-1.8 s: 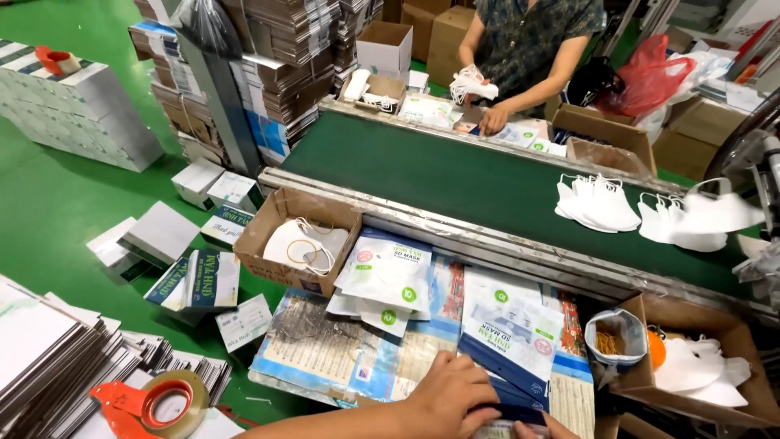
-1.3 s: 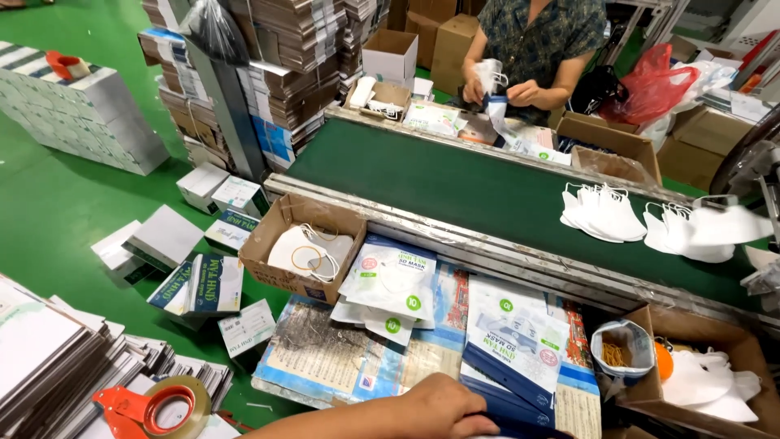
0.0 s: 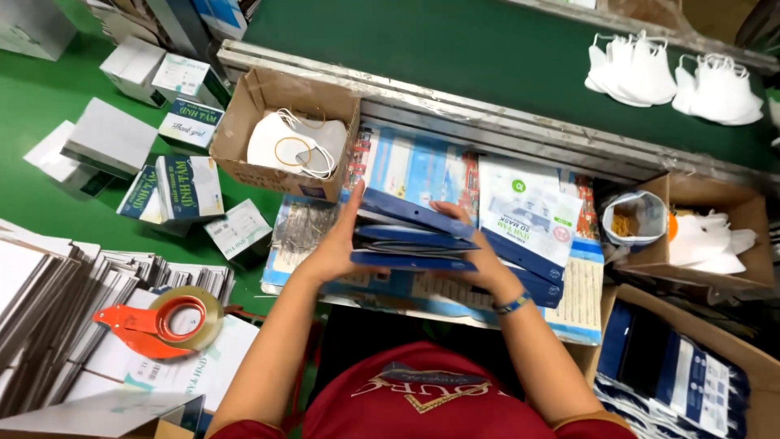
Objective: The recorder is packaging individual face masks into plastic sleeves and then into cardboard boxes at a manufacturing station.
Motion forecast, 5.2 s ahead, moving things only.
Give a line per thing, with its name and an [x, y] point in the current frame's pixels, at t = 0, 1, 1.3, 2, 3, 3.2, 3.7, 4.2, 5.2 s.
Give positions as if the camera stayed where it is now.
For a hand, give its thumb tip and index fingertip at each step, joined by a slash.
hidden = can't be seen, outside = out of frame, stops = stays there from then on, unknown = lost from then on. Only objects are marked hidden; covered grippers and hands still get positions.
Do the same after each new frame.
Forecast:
stack of filled mask pouches: [412, 234] [380, 279] outside [147, 420] hidden hidden hidden hidden hidden
bundle of white face masks: [631, 71] [631, 71] [631, 71] [631, 71] [631, 71] [631, 71] [631, 21] [450, 214] [424, 239]
blue and white mask pouch: [530, 229] [530, 229] [530, 229] [530, 229] [530, 229] [530, 229] [530, 229] [530, 229] [521, 201]
left hand: [389, 280]/[361, 182] [353, 302]/[358, 272] outside outside/[106, 435] [452, 160]/[446, 127] [508, 76]/[484, 55] [553, 76]/[537, 40] [422, 257]/[416, 190] [394, 251]/[401, 241]
right hand: [441, 258]/[441, 216] [416, 312]/[397, 249] [364, 392]/[310, 349] [367, 379]/[342, 359] [578, 142]/[579, 130] [573, 92]/[588, 77] [578, 97]/[597, 80] [427, 259]/[429, 219] [512, 245]/[510, 243]

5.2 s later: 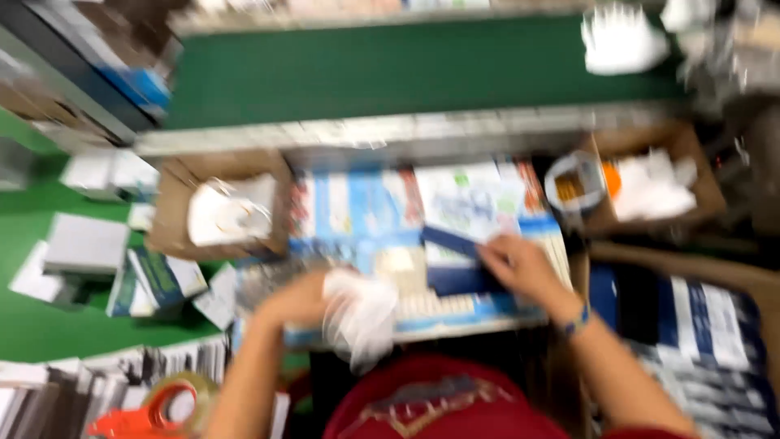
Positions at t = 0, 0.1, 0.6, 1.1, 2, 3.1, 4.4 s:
bundle of white face masks: [360, 313] [362, 282] [481, 325] [478, 318] [427, 269] hidden hidden
blue and white mask pouch: [473, 219] [476, 219] [481, 218] [476, 211] [464, 243] [465, 342] [451, 331]
left hand: [356, 313]/[364, 298] [357, 296]/[346, 279] [475, 313]/[474, 289] [475, 306]/[470, 278] [430, 267]/[427, 258] [446, 320]/[438, 282] [439, 318]/[429, 310]
right hand: [475, 265]/[473, 262] [487, 263]/[485, 254] [479, 248]/[487, 245] [486, 222]/[474, 213] [459, 256]/[453, 229] [469, 322]/[465, 316] [468, 311]/[465, 306]

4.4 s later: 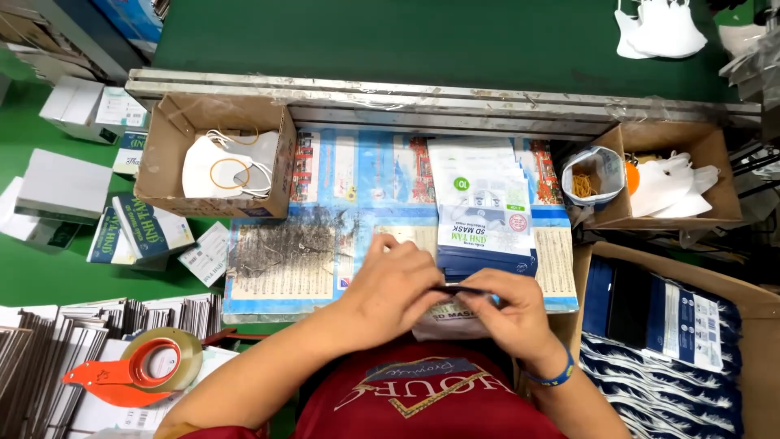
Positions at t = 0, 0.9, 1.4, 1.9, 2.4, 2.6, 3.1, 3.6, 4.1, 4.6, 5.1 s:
blue and white mask pouch: [453, 312] [445, 288] [356, 240] [334, 180] stops
bundle of white face masks: [659, 30] [659, 30] [659, 30] [659, 30] [659, 30] [591, 1] outside [426, 178] [371, 285] [416, 292] [477, 323]
left hand: [441, 297]/[431, 288] [423, 279]/[417, 261] [354, 196]/[353, 193] [415, 214]/[398, 173] [435, 219]/[429, 191] [421, 172]/[418, 146] [491, 44]/[454, 18] [398, 219]/[390, 138] [378, 285]/[359, 227] [386, 305]/[377, 252] [434, 304]/[427, 277]
right hand: [469, 293]/[466, 287] [472, 278]/[471, 271] [538, 193]/[521, 203] [544, 233]/[557, 215] [574, 99]/[614, 70] [562, 62]/[592, 46] [519, 63]/[521, 47] [504, 166]/[438, 183] [386, 289]/[379, 252] [407, 297]/[400, 278] [502, 258]/[502, 250]

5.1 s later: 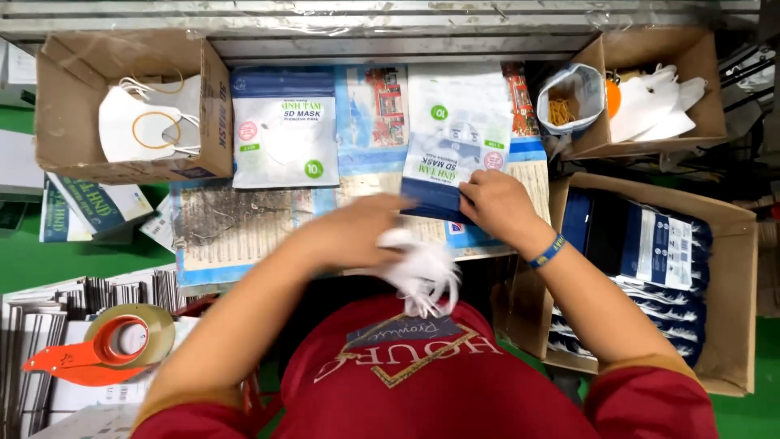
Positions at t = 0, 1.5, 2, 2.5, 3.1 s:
blue and white mask pouch: [455, 159] [422, 203] [424, 220] [428, 244] [261, 117]
left hand: [392, 251]/[385, 224] [423, 202]/[430, 188] [412, 222]/[415, 212] [415, 255]/[406, 247] [308, 128]/[299, 81]

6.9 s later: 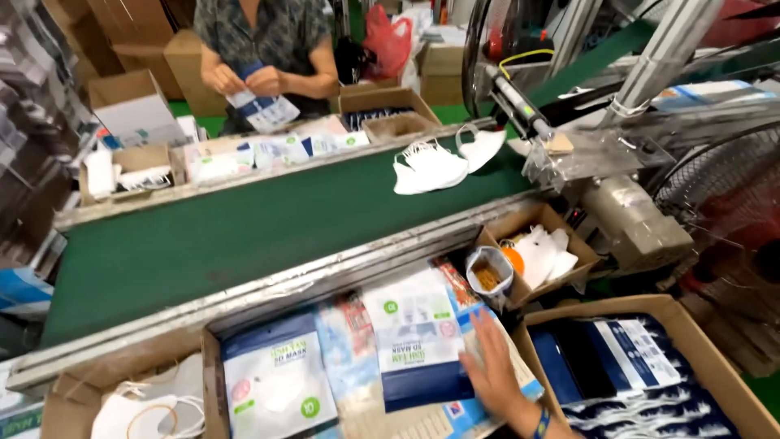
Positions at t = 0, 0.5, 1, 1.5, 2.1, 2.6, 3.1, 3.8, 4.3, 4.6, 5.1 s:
bundle of white face masks: [429, 168] [417, 187] [334, 235] [336, 218] [390, 396] outside outside outside outside outside outside
blue and white mask pouch: [418, 345] [418, 345] [418, 345] [418, 345] [418, 345] [418, 345] [418, 345] [418, 345] [412, 381] stops
right hand: [464, 347]/[472, 312] [433, 194]/[454, 179] [354, 250]/[365, 232] [351, 236]/[361, 224] [393, 405]/[370, 393] outside/[366, 435] outside/[368, 424] [374, 419]/[371, 403] [427, 403]/[420, 390] [426, 402]/[425, 390] [419, 382]/[403, 371]

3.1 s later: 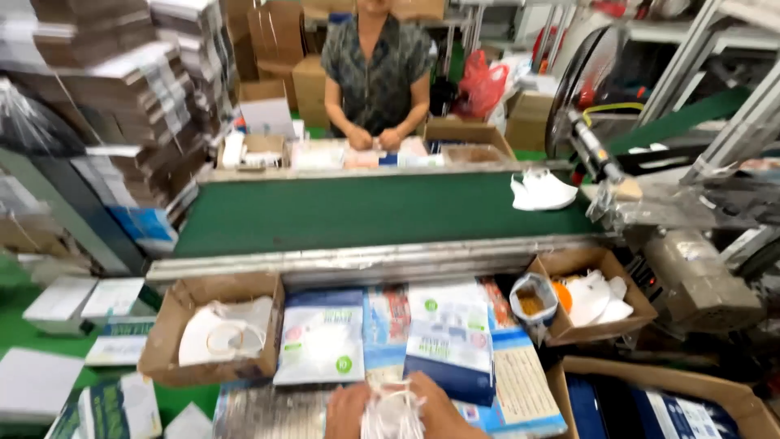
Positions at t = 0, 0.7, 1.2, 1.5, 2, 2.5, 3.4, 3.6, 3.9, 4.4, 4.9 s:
bundle of white face masks: [392, 412] [407, 404] outside outside outside [417, 378] outside outside outside hidden hidden
blue and white mask pouch: [450, 350] [450, 350] [439, 358] [437, 361] [441, 357] [484, 346] [435, 391] outside outside outside outside
left hand: [377, 409]/[368, 388] [377, 422]/[364, 379] outside/[406, 428] outside outside/[449, 438] [413, 378]/[416, 365] [436, 410]/[454, 403] outside outside outside/[434, 420] outside/[410, 437]
right hand: [397, 416]/[392, 389] [397, 393]/[398, 379] [448, 387]/[444, 375] [447, 387]/[448, 377] [445, 367]/[433, 352] [446, 358]/[439, 349] outside/[426, 395] outside/[444, 406] outside outside/[459, 438] outside/[478, 435]

